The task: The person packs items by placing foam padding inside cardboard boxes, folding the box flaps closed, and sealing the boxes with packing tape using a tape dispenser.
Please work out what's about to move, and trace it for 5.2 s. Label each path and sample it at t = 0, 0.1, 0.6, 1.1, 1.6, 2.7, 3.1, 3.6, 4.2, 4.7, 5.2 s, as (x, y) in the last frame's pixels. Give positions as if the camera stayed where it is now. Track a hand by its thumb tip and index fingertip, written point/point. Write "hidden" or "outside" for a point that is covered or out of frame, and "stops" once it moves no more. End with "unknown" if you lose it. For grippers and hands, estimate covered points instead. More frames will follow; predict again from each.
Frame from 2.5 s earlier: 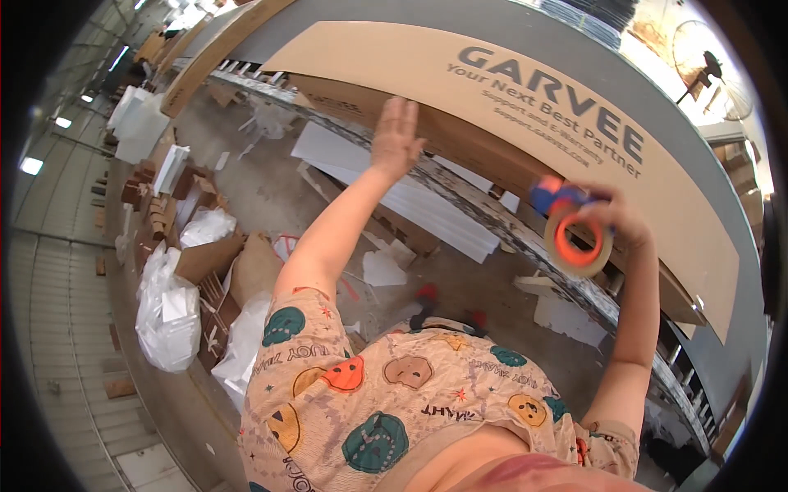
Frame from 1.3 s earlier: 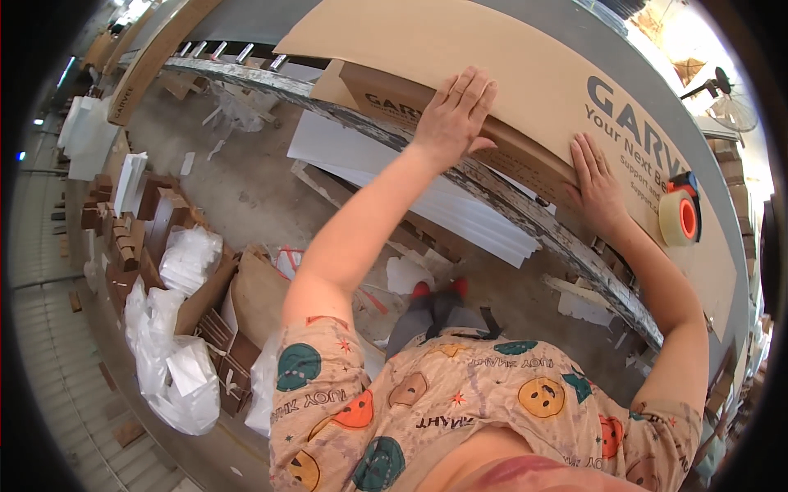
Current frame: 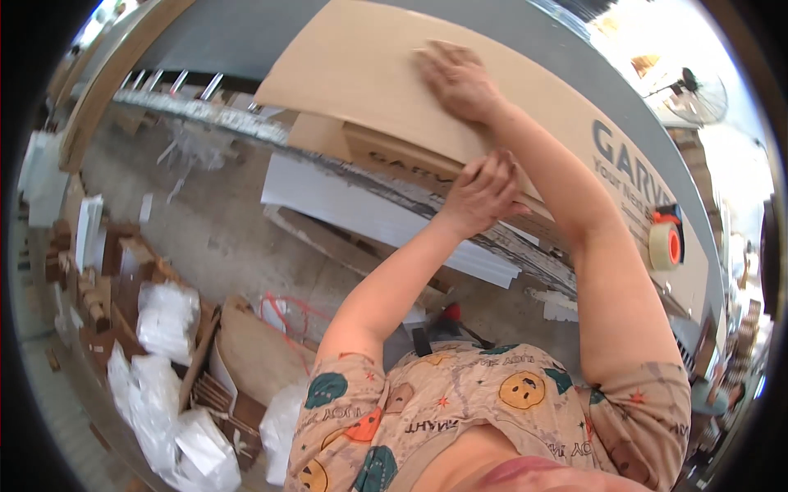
blue and orange tape dispenser: (666, 239) (666, 239) (666, 239) (666, 239) (650, 219) (611, 166) (524, 258) (503, 252) (358, 40) (324, 177) (409, 252)
left hand: (524, 210)/(518, 174) (527, 205)/(517, 171) (538, 174)/(514, 190) (538, 217)/(553, 177) (531, 211)/(552, 176) (525, 203)/(551, 191) (512, 193)/(542, 184) (475, 174)/(512, 126) (325, 117)/(332, 87) (330, 115)/(341, 83) (332, 165)/(321, 143)
right hand: (441, 74)/(437, 51) (527, 83)/(534, 70) (565, 78)/(568, 84) (541, 69)/(543, 69) (664, 226)/(673, 220) (594, 149)/(607, 155) (511, 256)/(540, 240) (496, 241)/(510, 234) (321, 19)/(366, 30) (310, 149)/(336, 151) (429, 265)/(431, 206)

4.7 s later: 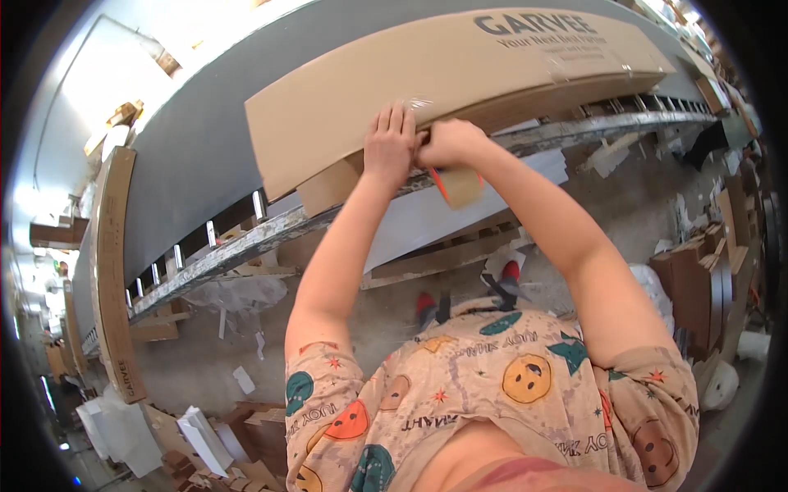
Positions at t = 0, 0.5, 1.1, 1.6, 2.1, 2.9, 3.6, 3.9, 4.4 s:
blue and orange tape dispenser: (451, 177) (566, 159) (572, 166) (539, 156) (537, 153) (397, 143) (566, 78) (670, 72) (670, 77)
left hand: (417, 133)/(409, 106) (455, 161)/(433, 153) (472, 156)/(499, 154) (477, 157)/(497, 154) (459, 153)/(486, 155) (276, 187)/(253, 205) (295, 166)/(268, 168) (570, 66)/(554, 53) (632, 74)/(627, 56)
right hand: (430, 162)/(440, 155) (574, 152)/(538, 129) (576, 187)/(565, 153) (553, 181)/(535, 147) (550, 169)/(531, 145) (423, 153)/(393, 139) (572, 102)/(556, 97) (666, 90)/(658, 72) (663, 78)/(660, 73)

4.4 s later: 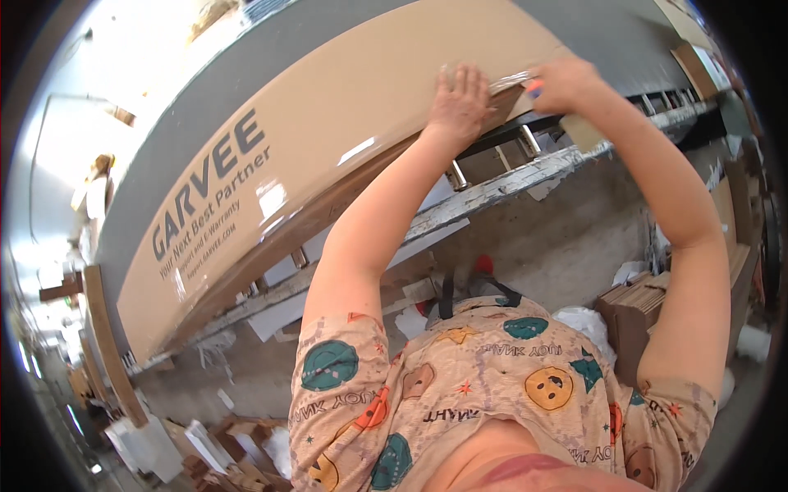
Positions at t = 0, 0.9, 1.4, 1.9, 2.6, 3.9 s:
long GARVEE cardboard box: (197, 252) (197, 252) (197, 252) (175, 261) (239, 275) (303, 214)
blue and orange tape dispenser: (564, 108) (269, 141) stops
left hand: (491, 110)/(481, 75) (205, 303)/(175, 309) (170, 311)/(167, 327) (429, 210)/(414, 209) (442, 187)/(409, 177) (434, 180)/(384, 189)
right hand: (561, 104)/(560, 90) (378, 59)/(381, 47) (367, 88)/(369, 66) (360, 37)/(357, 37) (439, 111)/(389, 102) (411, 141)/(421, 159)

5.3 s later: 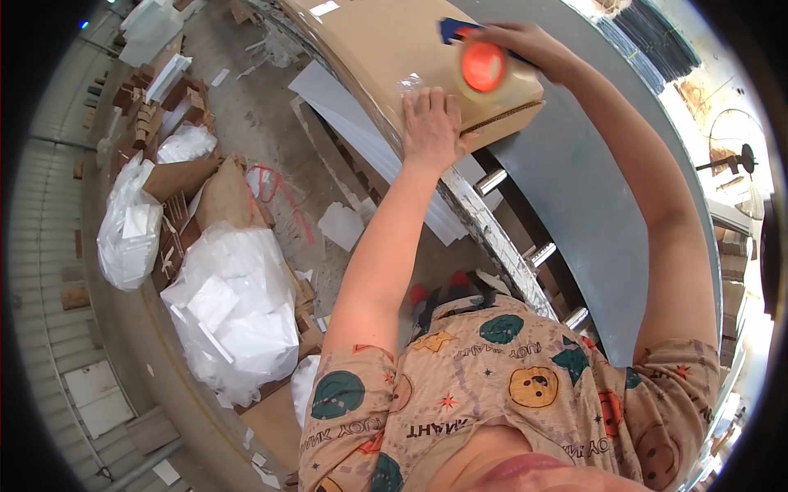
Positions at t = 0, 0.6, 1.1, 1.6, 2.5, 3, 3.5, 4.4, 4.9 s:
long GARVEE cardboard box: (388, 37) (376, 27) (311, 14) (310, 31) outside outside outside outside outside
blue and orange tape dispenser: (480, 59) (504, 154) (573, 88) (545, 89) (326, 134) (406, 171) (509, 48) (448, 95) (333, 97)
left hand: (476, 132)/(453, 100) (459, 123)/(468, 78) (497, 99)/(487, 60) (488, 92)/(487, 57) (392, 141)/(422, 119) (459, 88)/(490, 66) (461, 62)/(470, 36) (471, 54)/(474, 31) (315, 123)/(317, 118)
right hand: (479, 36)/(479, 33) (490, 156)/(491, 134) (584, 73)/(565, 77) (551, 81)/(542, 97) (332, 122)/(346, 121) (408, 153)/(410, 157) (516, 30)/(504, 36) (464, 104)/(460, 103) (324, 114)/(336, 109)

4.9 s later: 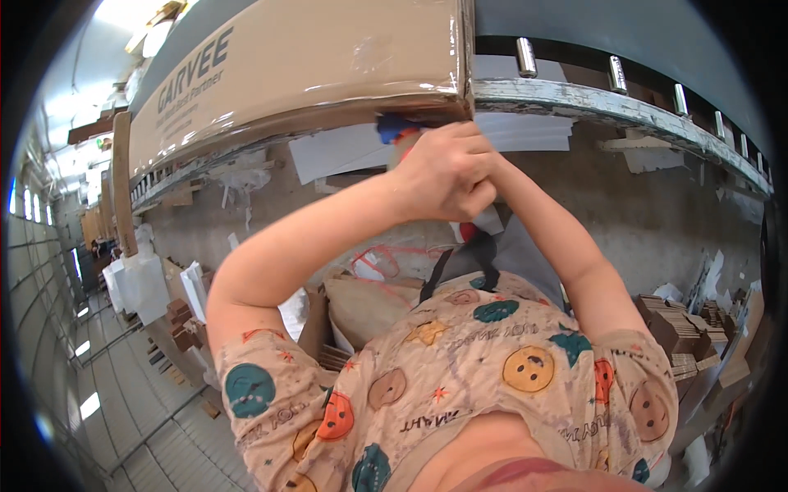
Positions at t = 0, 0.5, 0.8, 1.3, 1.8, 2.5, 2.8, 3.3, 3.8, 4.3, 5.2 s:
long GARVEE cardboard box: (215, 92) (215, 92) (215, 92) (215, 92) (215, 92) (205, 102) (220, 106) (226, 103) (208, 86) (188, 103) (171, 124)
blue and orange tape dispenser: (404, 138) (440, 230) (322, 224) (204, 95) (177, 108) (136, 138) stops
left hand: (476, 177)/(474, 170) (340, 136)/(335, 126) (251, 182)/(240, 180) (253, 126)/(232, 100) (207, 141)/(193, 128) (138, 181)/(134, 175) (136, 137)/(137, 129) (137, 129)/(142, 129) (134, 177)/(141, 178) (136, 174)/(140, 168) (146, 202)/(137, 185)
right hand: (418, 162)/(415, 145) (429, 231)/(425, 214) (339, 200)/(332, 175) (226, 33)/(253, 21) (220, 55)/(245, 39) (172, 126)/(177, 113) (183, 142)/(181, 135) (174, 156)/(178, 153) (177, 110)/(182, 100) (147, 214)/(149, 199) (156, 231)/(145, 215)

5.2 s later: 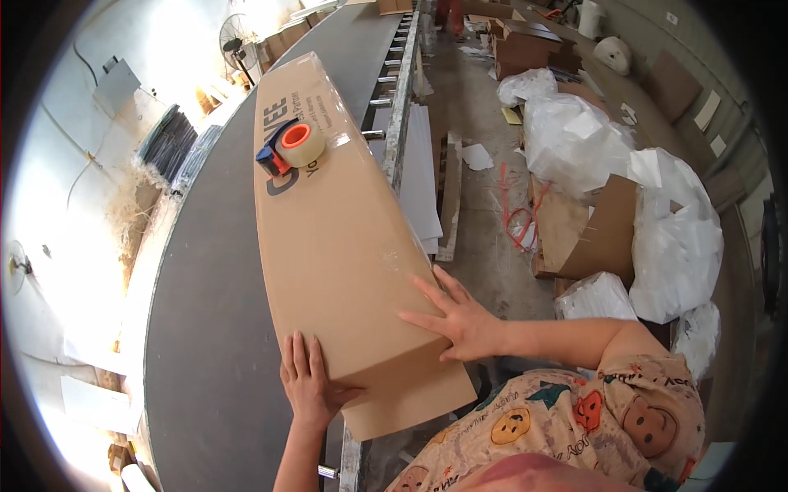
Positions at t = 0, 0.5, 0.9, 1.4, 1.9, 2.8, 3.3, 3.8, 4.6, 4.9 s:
long GARVEE cardboard box: (314, 172) (328, 174) (397, 218) (416, 251) (412, 244) (416, 261) (350, 219) (320, 200) (311, 257) (322, 251)
blue and orange tape dispenser: (292, 146) (292, 146) (292, 146) (292, 146) (292, 146) (292, 146) (292, 146) (292, 146) (546, 288) (509, 380)
left hand: (362, 391)/(313, 342) (407, 375)/(355, 336) (490, 294)/(477, 263) (500, 290)/(477, 273) (486, 299)/(481, 273) (486, 346)/(494, 315) (500, 339)/(458, 298) (466, 324)/(457, 300) (476, 357)/(455, 323) (495, 379)/(481, 358)
right hand: (450, 358)/(404, 317) (481, 325)/(444, 299) (519, 237)/(493, 225) (553, 329)/(551, 331) (537, 288)/(532, 301) (533, 292)/(520, 310) (557, 330)/(514, 324) (283, 143)/(274, 148) (559, 264)/(548, 261) (496, 332)/(484, 301)

